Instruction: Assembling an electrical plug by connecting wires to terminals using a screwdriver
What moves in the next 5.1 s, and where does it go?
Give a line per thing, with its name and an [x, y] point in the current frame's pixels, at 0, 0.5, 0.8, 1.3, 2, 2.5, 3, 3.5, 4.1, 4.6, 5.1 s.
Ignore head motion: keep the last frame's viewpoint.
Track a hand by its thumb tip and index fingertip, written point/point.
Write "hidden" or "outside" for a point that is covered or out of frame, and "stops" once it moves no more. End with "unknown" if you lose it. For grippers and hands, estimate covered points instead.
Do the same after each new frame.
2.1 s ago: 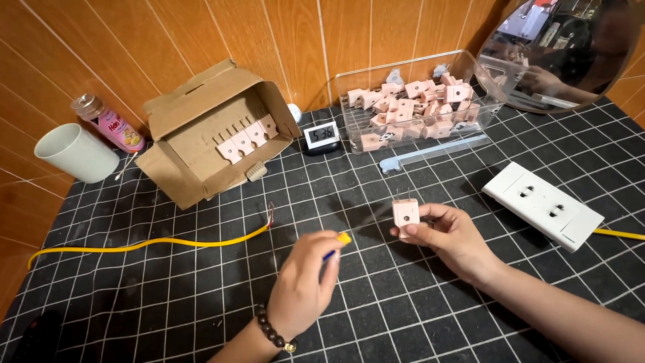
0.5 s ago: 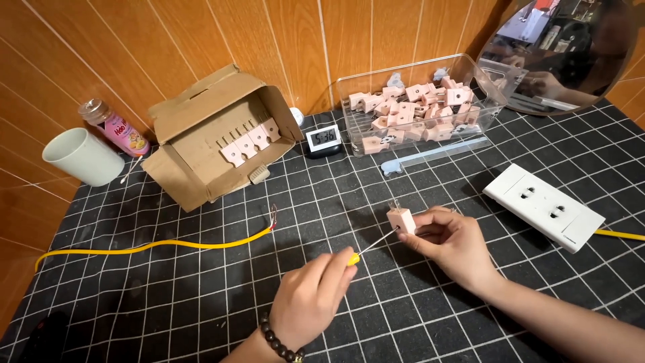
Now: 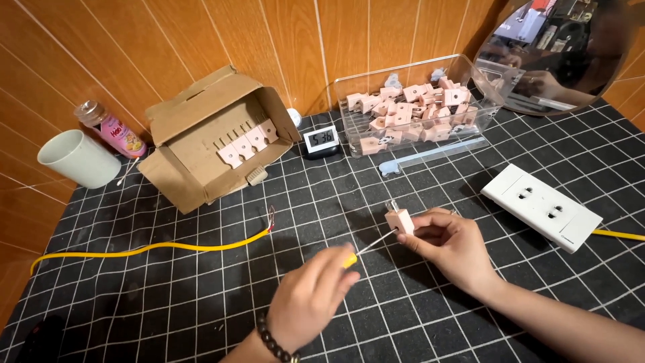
yellow and blue screwdriver: [350, 260] [352, 261] [350, 259] [347, 259] [353, 271] [353, 266] [363, 259] [346, 259] [339, 253] [335, 256] [335, 256]
pink electrical plug: [399, 222] [401, 220] [400, 222] [399, 223] [415, 214] [416, 217] [407, 222] [409, 229] [404, 222] [250, 164] [237, 164]
left hand: [351, 272]/[353, 257] [353, 270]/[355, 256] [350, 269]/[351, 257] [357, 276]/[346, 249] [354, 283]/[353, 267] [343, 272]/[354, 276] [354, 277]/[360, 257] [349, 264]/[351, 261] [357, 264]/[348, 231] [247, 176]/[247, 166] [213, 163]/[203, 155]
right hand: [402, 240]/[403, 229] [404, 239]/[404, 225] [403, 240]/[403, 227] [401, 242]/[400, 229] [415, 231]/[413, 220] [413, 238]/[425, 225] [408, 239]/[414, 226] [407, 248]/[415, 233] [402, 243]/[405, 224] [392, 261]/[384, 239] [391, 258]/[387, 256]

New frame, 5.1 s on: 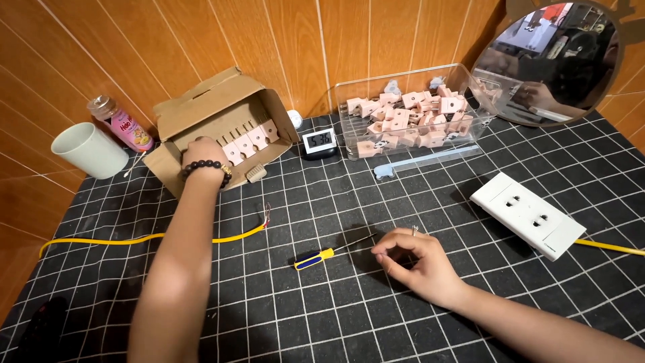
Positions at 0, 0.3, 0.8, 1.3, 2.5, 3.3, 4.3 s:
yellow and blue screwdriver: [324, 255] [324, 255] [324, 255] [324, 255] [320, 227] [332, 256] [329, 250]
pink electrical plug: [236, 163] [229, 162] [218, 162] stops
pink electrical plug: [366, 148] [366, 148] [366, 148] hidden [400, 214] [395, 225] [395, 221]
left hand: [214, 160]/[206, 153] [216, 164]/[193, 138] [341, 119]/[330, 138] [398, 158]/[375, 141] [313, 239]/[318, 228] [327, 261]/[333, 244] [330, 260]/[338, 239]
right hand: [377, 258]/[373, 256] [377, 258]/[372, 256] [375, 261]/[370, 259] [378, 261]/[375, 260] [416, 207]/[389, 195] [405, 222]/[380, 208] [394, 239]/[384, 204]

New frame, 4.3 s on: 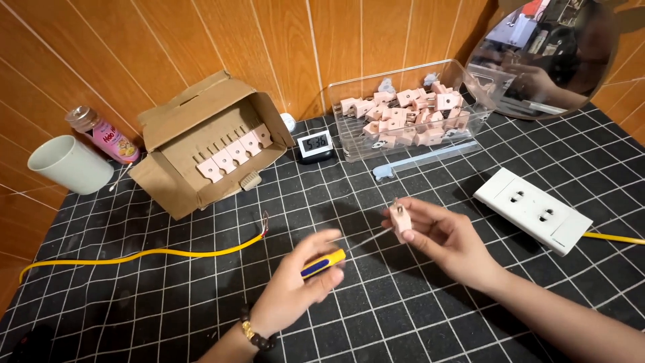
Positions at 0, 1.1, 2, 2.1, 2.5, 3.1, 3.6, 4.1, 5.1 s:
pink electrical plug: [401, 222] [396, 233] stops
left hand: [337, 268]/[344, 245] [313, 253]/[326, 239] [323, 260]/[329, 247] [327, 263]/[334, 246] [328, 265]/[334, 246] [318, 258]/[328, 254] [331, 267]/[333, 247] [322, 258]/[330, 246] [331, 266]/[340, 250]
right hand: [404, 242]/[391, 205] [401, 246]/[388, 213] [398, 245]/[387, 215] [400, 240]/[390, 212] [400, 239]/[390, 211] [397, 248]/[387, 218] stops

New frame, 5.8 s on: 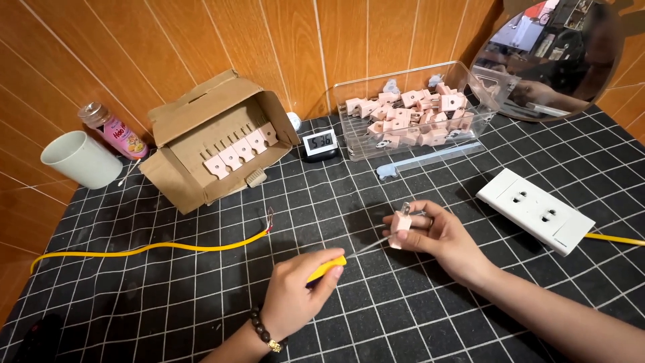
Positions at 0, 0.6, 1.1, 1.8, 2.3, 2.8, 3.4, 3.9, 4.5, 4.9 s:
yellow and blue screwdriver: [337, 263] [339, 260] [336, 256] [340, 259] [331, 257] [332, 251] [331, 259] [332, 257] [336, 260] [326, 250]
pink electrical plug: [399, 228] [398, 227] [394, 228] [391, 227] [393, 228] [396, 229] [395, 236] [395, 235] [403, 233] [406, 241]
left hand: [340, 269]/[341, 252] [341, 265]/[345, 252] [331, 260]/[335, 249] [326, 265]/[338, 247] [320, 254]/[331, 239] [334, 262]/[335, 235] [320, 251]/[333, 247] [327, 258]/[336, 251] [333, 262]/[340, 253] [323, 252]/[331, 244]
right hand: [402, 237]/[402, 213] [399, 240]/[395, 212] [407, 232]/[385, 212] [400, 243]/[391, 211] [401, 245]/[391, 211] [401, 243]/[395, 212] [397, 249]/[394, 221] [397, 246]/[397, 220] [401, 231]/[406, 226] [407, 240]/[392, 220]

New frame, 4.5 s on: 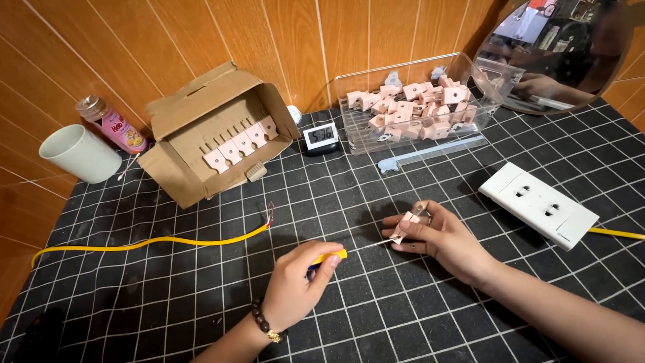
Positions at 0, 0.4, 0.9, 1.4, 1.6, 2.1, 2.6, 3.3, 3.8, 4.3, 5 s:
yellow and blue screwdriver: [338, 255] [327, 245] [327, 245] [327, 247] [326, 248] [326, 246] [327, 248] [327, 251] [331, 252] stops
pink electrical plug: [405, 228] [409, 236] [413, 230] [435, 196] [441, 195] stops
pink plug casing half: hidden [376, 221] [381, 225] [381, 225] [381, 225] [412, 190] [419, 192] stops
left hand: [334, 257]/[342, 247] [324, 247]/[332, 239] [321, 247]/[330, 239] [322, 248]/[329, 241] [322, 249]/[329, 241] [321, 247]/[327, 240] [322, 250]/[329, 243] [322, 252]/[330, 245] [335, 259]/[335, 245] [334, 258]/[343, 250] [325, 251]/[336, 249]
right hand: [402, 226]/[408, 221] [409, 235]/[394, 215] [407, 239]/[391, 207] [413, 214]/[424, 173] [390, 252]/[376, 219] [411, 211]/[413, 180] [413, 229]/[389, 216] [409, 229]/[399, 216] [410, 225]/[397, 214] [405, 232]/[396, 225] [402, 236]/[394, 227]

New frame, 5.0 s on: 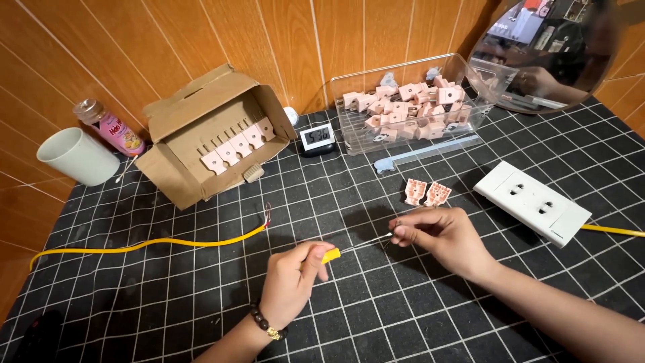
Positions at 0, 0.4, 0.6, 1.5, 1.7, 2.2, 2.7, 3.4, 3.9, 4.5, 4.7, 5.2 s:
yellow and blue screwdriver: [332, 254] [331, 255] [339, 257] [329, 253] [331, 256] [305, 230] [322, 231] [349, 221] [310, 239] [332, 247] [343, 240] [307, 256]
left hand: [323, 251]/[334, 248] [321, 253]/[332, 245] [336, 262]/[342, 245] [328, 262]/[327, 244] [330, 264]/[329, 250] [311, 237]/[307, 223] [327, 246]/[327, 227] [352, 238]/[356, 222] [319, 234]/[315, 232] [339, 250]/[336, 240] [348, 257]/[349, 238] [320, 246]/[319, 248]

